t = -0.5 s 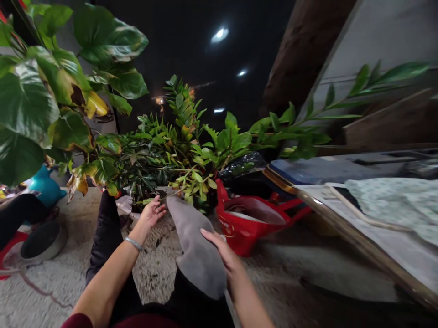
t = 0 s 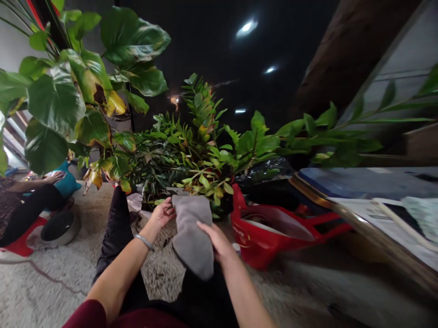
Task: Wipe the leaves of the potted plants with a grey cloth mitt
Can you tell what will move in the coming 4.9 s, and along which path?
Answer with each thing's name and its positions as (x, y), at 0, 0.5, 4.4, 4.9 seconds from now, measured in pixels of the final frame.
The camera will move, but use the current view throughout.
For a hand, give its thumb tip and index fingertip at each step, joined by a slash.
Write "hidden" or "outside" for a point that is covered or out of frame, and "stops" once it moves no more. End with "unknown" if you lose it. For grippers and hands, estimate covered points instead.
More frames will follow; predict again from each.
grey cloth mitt: (194, 235) hidden hidden (219, 256)
left hand: (172, 207)/(170, 199) (171, 206)/(170, 199) (154, 207)/(154, 194) (156, 206)/(155, 194)

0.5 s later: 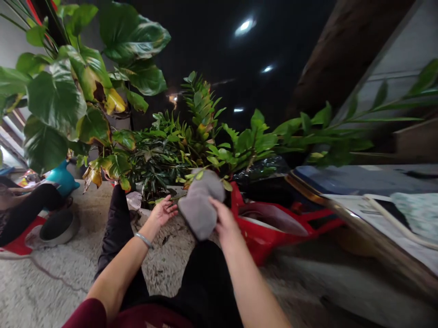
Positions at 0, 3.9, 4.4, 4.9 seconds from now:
grey cloth mitt: hidden hidden (219, 251) (175, 246)
left hand: (171, 204)/(170, 196) (154, 204)/(154, 192) stops

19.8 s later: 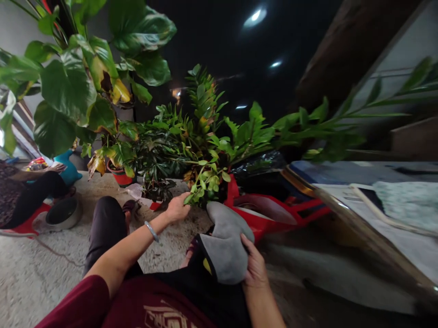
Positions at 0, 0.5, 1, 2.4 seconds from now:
grey cloth mitt: (226, 243) (227, 245) (184, 203) (168, 174)
left hand: (188, 208)/(192, 194) (181, 196)/(183, 189) (176, 193)/(178, 190) unknown
right hand: (235, 236)/(232, 233) (237, 236)/(236, 234) (192, 191)/(192, 193) (168, 163)/(175, 159)

